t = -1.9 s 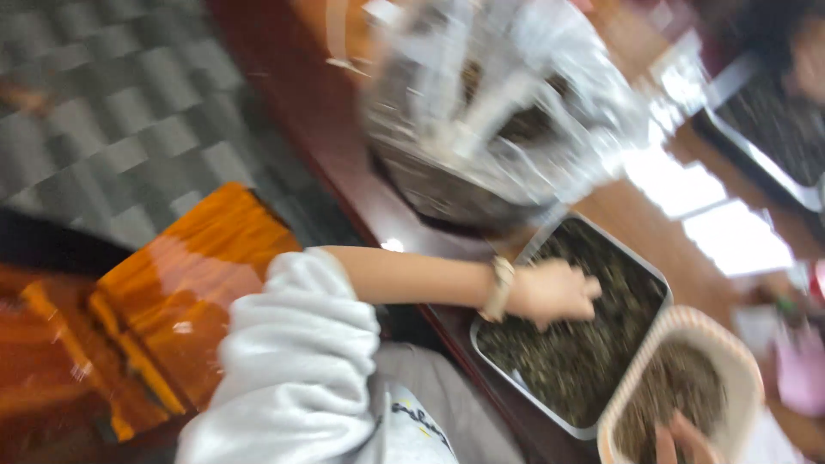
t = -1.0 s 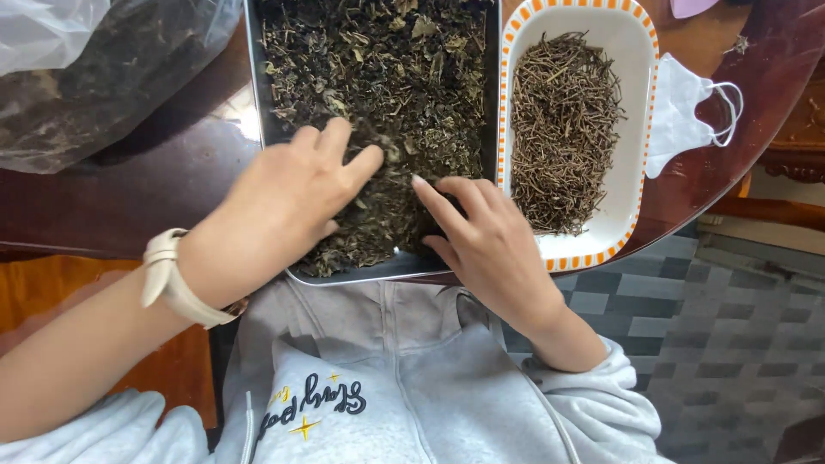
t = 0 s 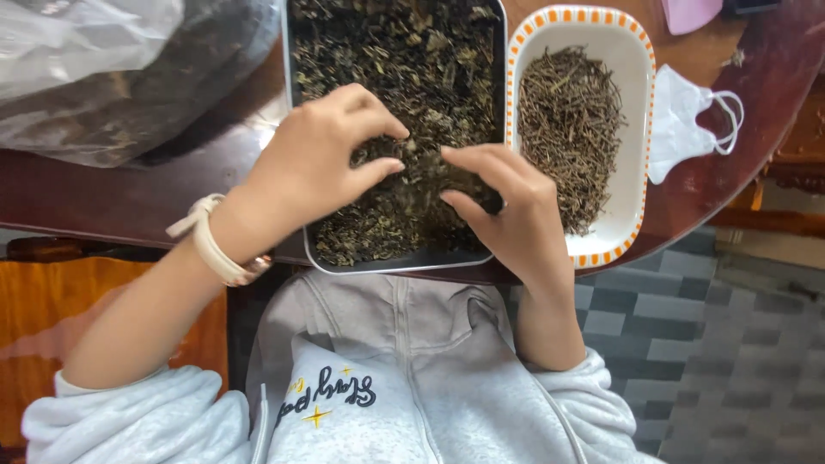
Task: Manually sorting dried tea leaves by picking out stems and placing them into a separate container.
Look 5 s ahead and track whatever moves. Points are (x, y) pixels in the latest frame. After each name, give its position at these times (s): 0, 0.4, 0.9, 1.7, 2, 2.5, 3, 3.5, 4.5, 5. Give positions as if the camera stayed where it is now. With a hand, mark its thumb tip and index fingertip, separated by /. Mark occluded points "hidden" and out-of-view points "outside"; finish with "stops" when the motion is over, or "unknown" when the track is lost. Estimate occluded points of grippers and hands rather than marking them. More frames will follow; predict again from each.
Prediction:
small pinch of tea stems: hidden hidden hidden hidden (390, 184) (386, 187) (411, 219) (427, 230) (381, 203) (377, 203)
left hand: (398, 167)/(401, 133) (385, 223)/(367, 217) (385, 216)/(378, 210) (409, 195)/(412, 185) (390, 194)/(391, 183) (380, 190)/(391, 190) (407, 217)/(412, 216) (420, 227)/(427, 236) (381, 208)/(371, 201) (379, 207)/(369, 203)
right hand: (445, 191)/(445, 155) (433, 221)/(428, 211) (422, 249)/(411, 240) (425, 241)/(413, 231) (430, 223)/(420, 221) (450, 205)/(446, 209) (424, 225)/(431, 228) (427, 224)/(431, 234) (436, 205)/(438, 210) (480, 192)/(482, 175)

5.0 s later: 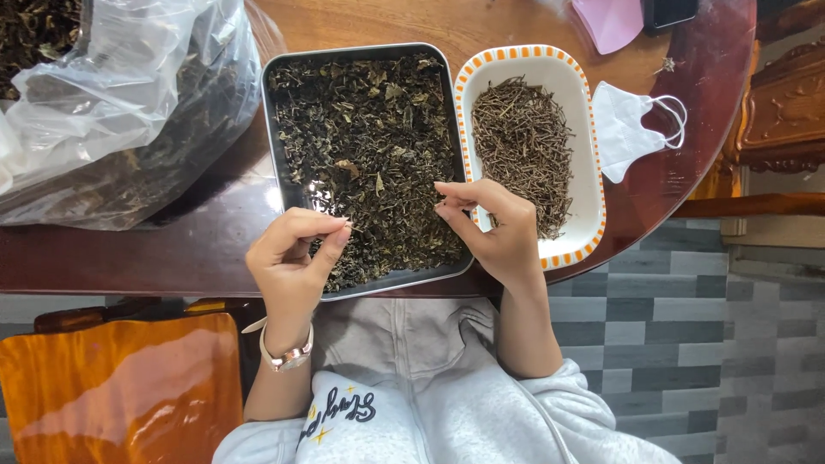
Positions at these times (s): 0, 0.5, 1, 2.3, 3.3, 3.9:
small pinch of tea stems: (348, 224) (348, 225) (350, 226) (379, 238) hidden hidden
left hand: (350, 228)/(341, 225) (351, 228)/(342, 225) (352, 228)/(343, 227) (381, 241)/(375, 240) (395, 237)/(392, 219) (387, 247)/(423, 191)
right hand: (437, 205)/(436, 190) (419, 216)/(417, 220) (407, 214)/(412, 215) (384, 244)/(379, 244) (488, 203)/(487, 216) (520, 187)/(524, 178)

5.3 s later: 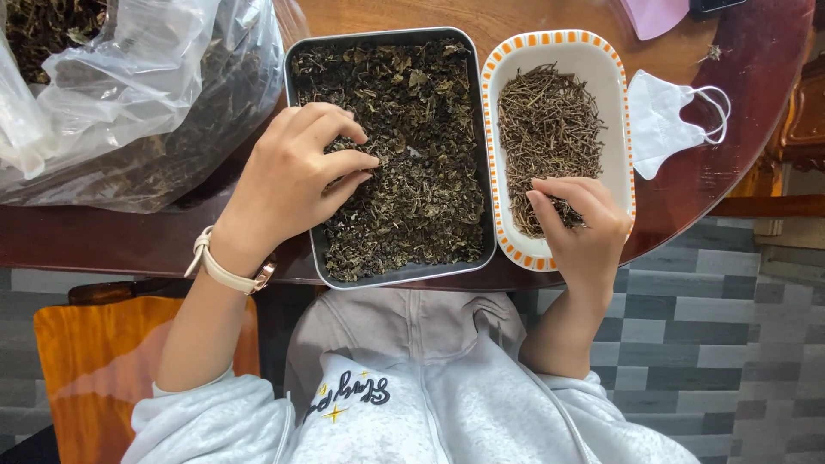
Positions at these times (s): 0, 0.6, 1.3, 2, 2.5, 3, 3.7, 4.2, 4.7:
small pinch of tea stems: hidden hidden (399, 230) (403, 235) (402, 237) (402, 237) (391, 225) (400, 227) (378, 223)
left hand: (363, 173)/(363, 167) (362, 202)/(374, 195) (397, 238)/(395, 226) (398, 234)/(397, 240) (397, 236)/(400, 241) (396, 232)/(398, 240) (387, 225)/(390, 229) (396, 231)/(396, 224) (374, 223)/(372, 224)
right hand: (535, 185)/(534, 185) (372, 232)/(381, 237) (410, 221)/(405, 225) (408, 240)/(407, 229) (406, 240)/(404, 220) (404, 239)/(414, 224) (412, 236)/(413, 226) (409, 229)/(408, 225) (386, 221)/(389, 233)

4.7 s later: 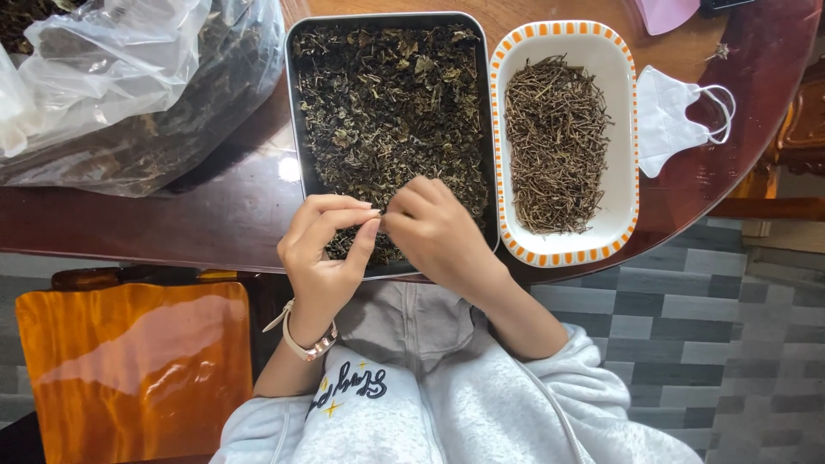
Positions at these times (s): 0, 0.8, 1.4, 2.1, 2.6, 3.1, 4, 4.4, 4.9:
right hand: (387, 213)/(389, 226) (414, 195)/(418, 204) (433, 172)/(430, 175) (425, 175)/(421, 178) (393, 227)/(361, 190) (425, 213)/(409, 192) (413, 209)/(388, 185) (413, 206)/(396, 189) (415, 191)/(416, 175)

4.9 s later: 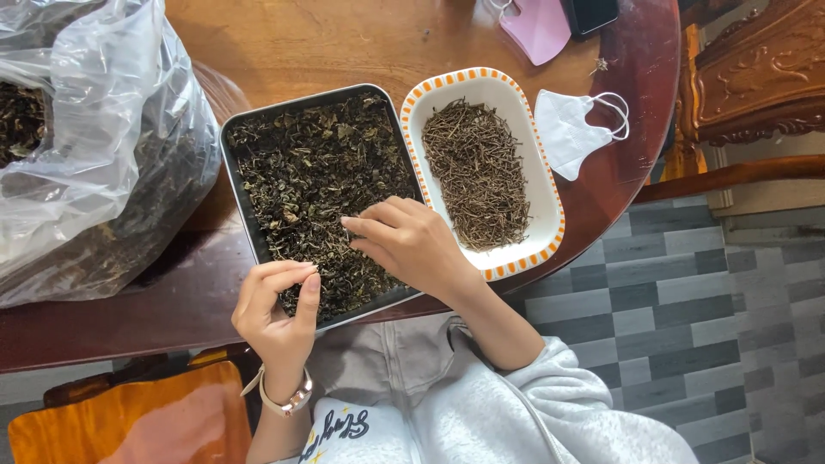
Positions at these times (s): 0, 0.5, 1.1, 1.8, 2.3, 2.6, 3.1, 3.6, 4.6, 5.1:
small pinch of tea stems: (314, 269) (318, 271) (306, 267) (307, 269) (330, 267) (329, 267) (315, 265) (318, 266) (333, 268) (336, 272)
left hand: (317, 269)/(313, 272) (318, 270)/(316, 273) (305, 266)/(304, 267) (303, 268)/(305, 270) (323, 266)/(325, 268) (322, 266)/(322, 270) (308, 263)/(310, 269) (314, 265)/(315, 272) (325, 266)/(325, 272) (331, 270)/(331, 275)
right hand: (351, 239)/(348, 226) (357, 235)/(348, 223) (341, 256)/(334, 261) (350, 248)/(346, 252) (340, 266)/(334, 261) (335, 268)/(332, 261) (350, 249)/(348, 248) (355, 244)/(355, 249) (340, 265)/(341, 268) (341, 267)/(340, 271)

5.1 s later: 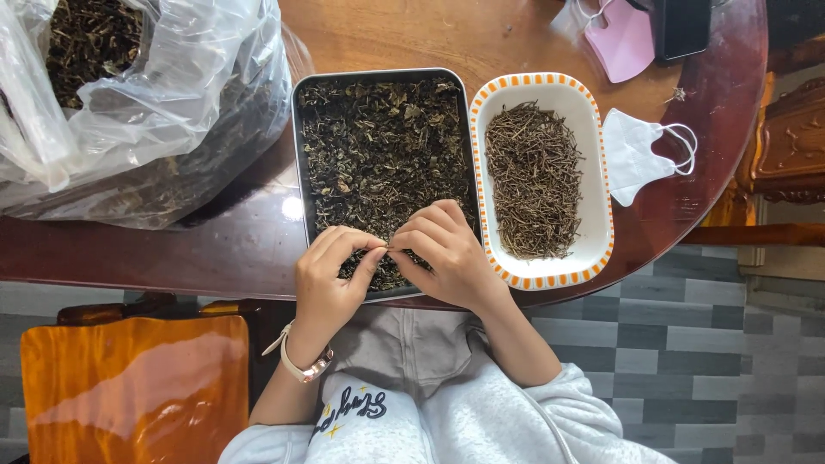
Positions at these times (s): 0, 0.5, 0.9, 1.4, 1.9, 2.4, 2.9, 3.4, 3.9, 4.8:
small pinch of tea stems: (387, 247) (383, 247) (388, 244) (392, 253) (370, 254) (343, 243) (344, 238) (356, 239) (353, 242) (373, 247)
left hand: (383, 244)/(382, 250) (380, 246)/(374, 252) (389, 249)/(381, 255) (391, 252)/(383, 259) (358, 252)/(365, 258) (333, 240)/(343, 249) (337, 244)/(343, 244) (349, 245)/(350, 243) (349, 249)/(350, 247) (370, 247)/(367, 249)
right hand: (392, 244)/(391, 248) (403, 237)/(404, 243) (401, 243)/(397, 248) (401, 249)/(397, 254) (394, 249)/(396, 240) (372, 250)/(371, 250) (399, 237)/(389, 234) (396, 235)/(391, 238) (393, 235)/(390, 235) (402, 237)/(393, 223)

